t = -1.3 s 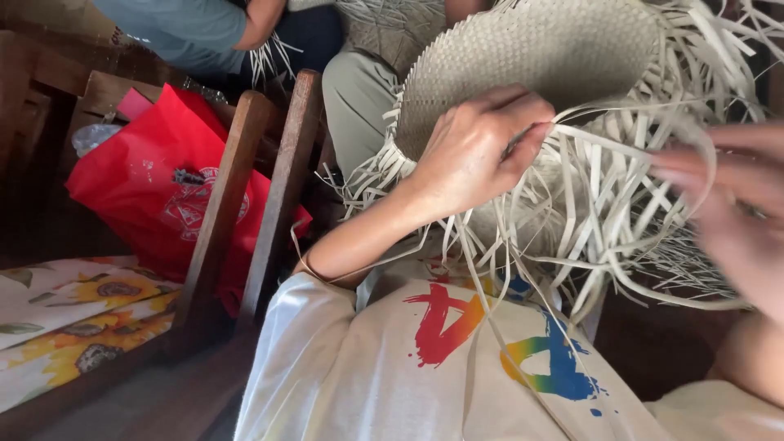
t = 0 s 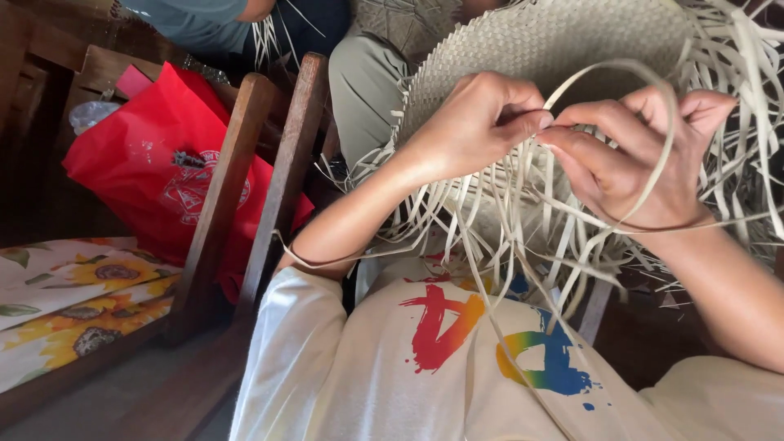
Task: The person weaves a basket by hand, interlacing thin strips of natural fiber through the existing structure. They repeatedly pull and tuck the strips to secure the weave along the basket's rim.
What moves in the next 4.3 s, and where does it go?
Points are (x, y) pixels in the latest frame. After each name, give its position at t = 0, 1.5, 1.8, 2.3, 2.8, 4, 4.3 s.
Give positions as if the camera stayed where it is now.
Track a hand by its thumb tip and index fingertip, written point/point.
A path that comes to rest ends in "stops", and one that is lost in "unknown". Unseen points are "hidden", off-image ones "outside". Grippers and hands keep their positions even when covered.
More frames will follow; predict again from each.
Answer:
left hand: (550, 117)/(528, 138) (568, 141)/(567, 152) (583, 148)/(579, 148) (578, 149)/(576, 154) (584, 165)/(575, 173) (605, 171)/(586, 186) (599, 167)/(589, 184)
right hand: (551, 121)/(548, 134) (602, 236)/(588, 203) (585, 212)/(602, 167) (621, 307)/(591, 254) (602, 199)/(611, 185) (610, 181)/(628, 169) (567, 190)/(598, 188)

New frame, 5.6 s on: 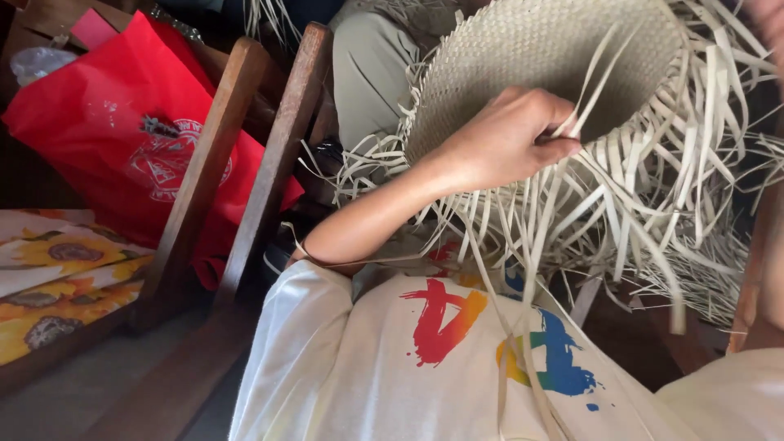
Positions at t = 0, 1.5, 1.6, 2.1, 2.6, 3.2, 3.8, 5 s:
partly woven straw basket: (545, 104) (567, 126) (559, 125) (559, 131) (565, 131) (558, 122) (567, 88) (556, 100)
left hand: (580, 155)/(562, 167) (591, 185)/(590, 199) (580, 181)/(588, 196) (543, 170)/(559, 176) (566, 171)/(566, 182) (556, 168)/(555, 182) (584, 79)/(617, 90) (547, 110)/(565, 109)
right hand: (675, 6)/(669, 14) (628, 200)/(631, 189) (637, 193)/(646, 183) (570, 177)/(577, 158) (568, 163)/(572, 156) (578, 146)/(573, 156) (606, 90)/(640, 78) (551, 115)/(591, 106)

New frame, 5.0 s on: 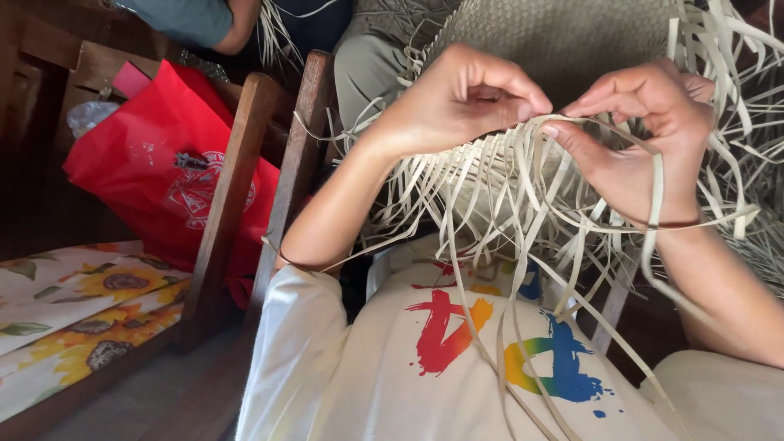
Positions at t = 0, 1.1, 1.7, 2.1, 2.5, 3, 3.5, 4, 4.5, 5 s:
left hand: (534, 117)/(551, 114) (535, 128)/(538, 135) (542, 124)/(543, 134) (551, 120)/(544, 136) (535, 130)/(542, 146) (555, 124)/(551, 141) (568, 137)/(551, 147) (547, 132)/(551, 148) (558, 128)/(544, 147) (551, 135)/(543, 149)
right hand: (546, 118)/(586, 105) (558, 141)/(570, 121) (564, 129)/(587, 129) (575, 139)/(585, 138) (588, 133)/(593, 129) (556, 145)/(565, 126) (586, 126)/(579, 118) (578, 122)/(598, 109) (579, 133)/(577, 129) (570, 129)/(573, 130)

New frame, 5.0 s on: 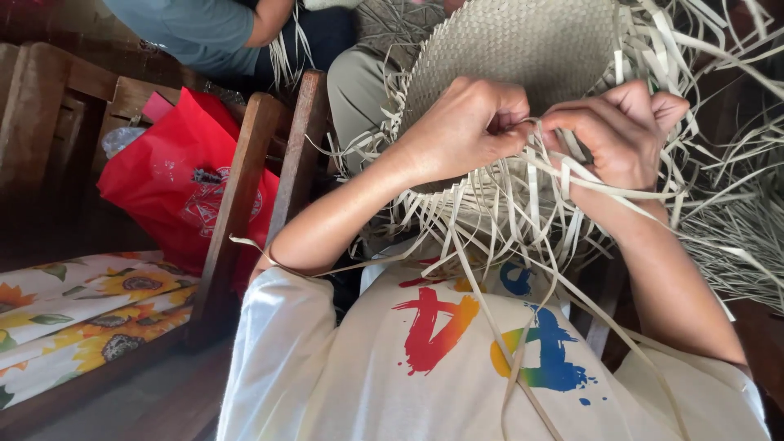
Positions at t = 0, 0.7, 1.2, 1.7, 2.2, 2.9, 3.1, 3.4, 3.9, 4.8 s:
partly woven straw basket: (512, 98) (508, 105) (495, 97) (488, 104) (500, 111) (500, 112) (500, 111) (501, 112) (503, 111) (495, 114)
left hand: (518, 132)/(509, 144) (531, 143)/(542, 122) (528, 136)/(541, 131) (532, 147)/(542, 146) (533, 152)/(539, 154) (523, 146)/(541, 129) (525, 144)/(533, 145) (527, 138)/(525, 143) (532, 134)/(546, 113) (537, 147)/(557, 127)
right hand: (536, 125)/(539, 126) (548, 143)/(547, 144) (656, 129)/(654, 131) (675, 192)/(663, 169) (552, 153)/(560, 141) (542, 144)/(547, 141) (535, 144)/(555, 143) (556, 144)/(569, 147) (569, 145)/(568, 137) (559, 173)/(549, 169)

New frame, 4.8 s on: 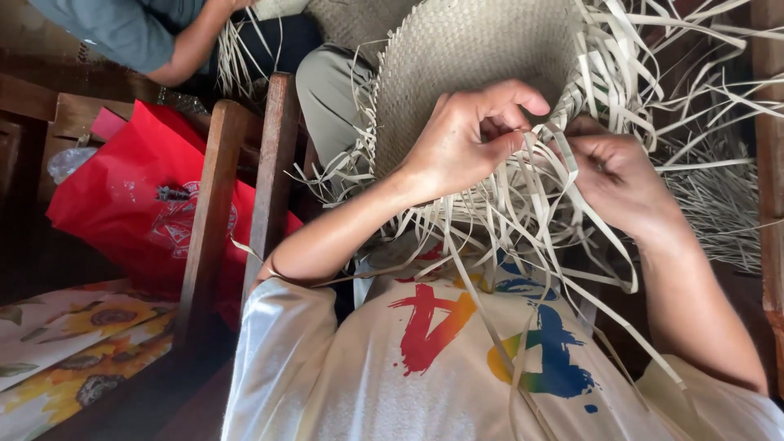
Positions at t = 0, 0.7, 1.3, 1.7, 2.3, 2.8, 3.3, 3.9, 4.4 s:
partly woven straw basket: (480, 104) (483, 101) (490, 103) (489, 86) (495, 95) (496, 87) (502, 90) (500, 95) (498, 98)
left hand: (526, 134)/(546, 113) (512, 132)/(544, 125) (506, 126)/(530, 137) (524, 132)/(532, 146) (549, 125)/(539, 136) (547, 116)/(525, 127) (554, 126)/(549, 138) (553, 132)/(549, 138) (554, 138)/(546, 145)
right hand: (547, 159)/(536, 155) (538, 173)/(542, 173) (543, 206)/(538, 196) (598, 139)/(602, 76) unknown

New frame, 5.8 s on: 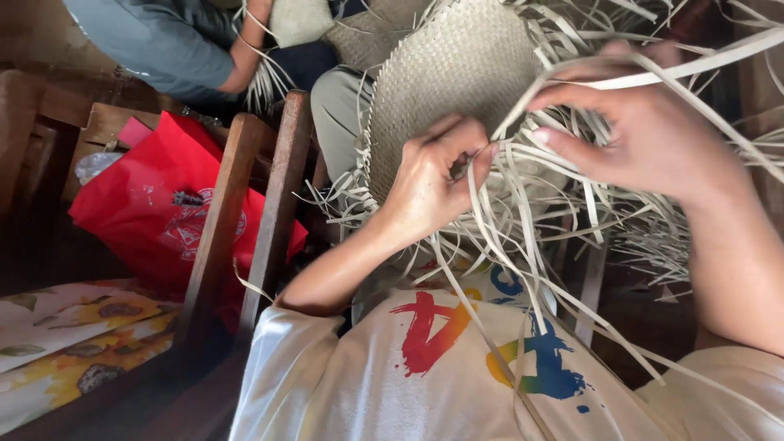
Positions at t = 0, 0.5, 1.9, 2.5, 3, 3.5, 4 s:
partly woven straw basket: (466, 120) (448, 133) (457, 115) (451, 113) (471, 110) (469, 105) (475, 108)
left hand: (490, 148)/(484, 161) (444, 159)/(449, 177) (461, 126)/(458, 137) (464, 123)/(447, 143) (455, 142)/(464, 129) (465, 143)/(473, 109) (476, 141)/(479, 114)
right hand: (537, 135)/(532, 114) (491, 141)/(483, 125) (471, 121)/(479, 116) (470, 141)/(470, 145) (479, 133)/(491, 128) (485, 142)/(497, 134) (483, 143)/(496, 139)

